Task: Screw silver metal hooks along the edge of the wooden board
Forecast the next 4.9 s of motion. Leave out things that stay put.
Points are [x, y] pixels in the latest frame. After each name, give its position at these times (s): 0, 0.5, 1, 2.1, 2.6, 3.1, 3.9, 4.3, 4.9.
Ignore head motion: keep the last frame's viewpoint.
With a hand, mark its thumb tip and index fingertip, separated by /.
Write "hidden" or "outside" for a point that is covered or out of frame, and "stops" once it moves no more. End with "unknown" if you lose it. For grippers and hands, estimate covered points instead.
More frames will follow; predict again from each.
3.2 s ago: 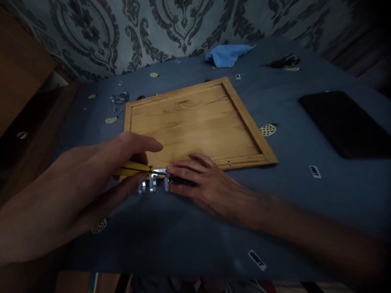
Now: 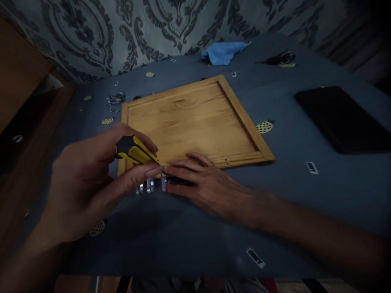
yellow and black screwdriver: [137, 153] [142, 153] [144, 154] [144, 164] [147, 157] [143, 156] [137, 154] [134, 153] [139, 158]
left hand: [160, 160]/[155, 154] [158, 162]/[157, 158] [157, 163]/[159, 157] [153, 169]/[160, 159] [159, 160]/[155, 144] unknown

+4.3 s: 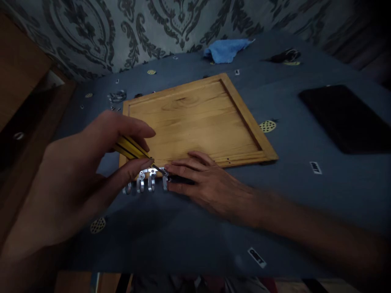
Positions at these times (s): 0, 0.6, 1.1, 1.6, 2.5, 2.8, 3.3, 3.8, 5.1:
yellow and black screwdriver: [134, 151] [139, 156] [139, 156] [143, 161] [139, 160] [140, 161] [136, 158] [132, 156] [135, 159]
left hand: [144, 158]/[150, 136] [149, 162]/[156, 144] [151, 164]/[155, 136] [145, 168]/[162, 146] [145, 167]/[158, 143] [152, 170]/[156, 137] [153, 166]/[154, 130] [143, 166]/[151, 131] [148, 170]/[150, 129]

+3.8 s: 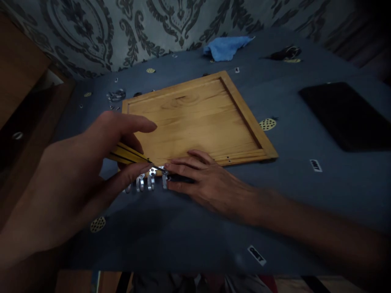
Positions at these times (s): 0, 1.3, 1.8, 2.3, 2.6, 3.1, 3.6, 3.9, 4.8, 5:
yellow and black screwdriver: [131, 155] [134, 157] [135, 156] [135, 156] [135, 156] [136, 156] [137, 159] [138, 160] [136, 155] [119, 139]
left hand: [143, 164]/[150, 129] [147, 168]/[149, 127] [144, 166]/[148, 140] unknown

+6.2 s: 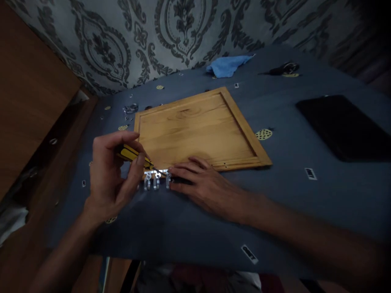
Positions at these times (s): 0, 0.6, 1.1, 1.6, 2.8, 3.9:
yellow and black screwdriver: [132, 155] [134, 156] [136, 157] [139, 162] hidden [164, 164]
left hand: [143, 157]/[138, 135] [141, 155]/[132, 138] [158, 165]/[142, 146] [147, 164]/[149, 146] [164, 127]/[165, 150] [148, 124]/[155, 140]

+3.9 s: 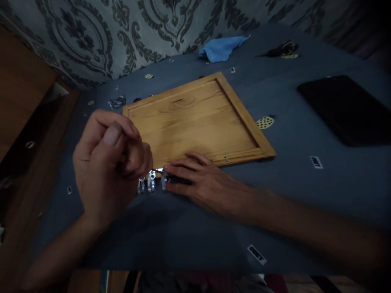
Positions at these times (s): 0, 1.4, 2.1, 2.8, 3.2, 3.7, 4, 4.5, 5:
left hand: [128, 115]/[139, 137] [150, 132]/[164, 144] [157, 146]/[171, 148] [128, 128]/[142, 133] [133, 129]/[144, 133] [140, 128]/[152, 136] [137, 129]/[150, 139] [130, 125]/[139, 132] [142, 135]/[153, 138]

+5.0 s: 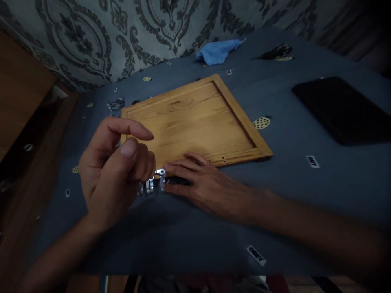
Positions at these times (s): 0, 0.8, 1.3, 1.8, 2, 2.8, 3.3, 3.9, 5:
left hand: [139, 135]/[150, 138] [157, 144]/[165, 143] [136, 145]/[160, 178] [143, 133]/[122, 175] [157, 136]/[123, 175] [132, 126]/[116, 177] [134, 123]/[125, 170] [136, 132]/[122, 172] [131, 128]/[121, 176]

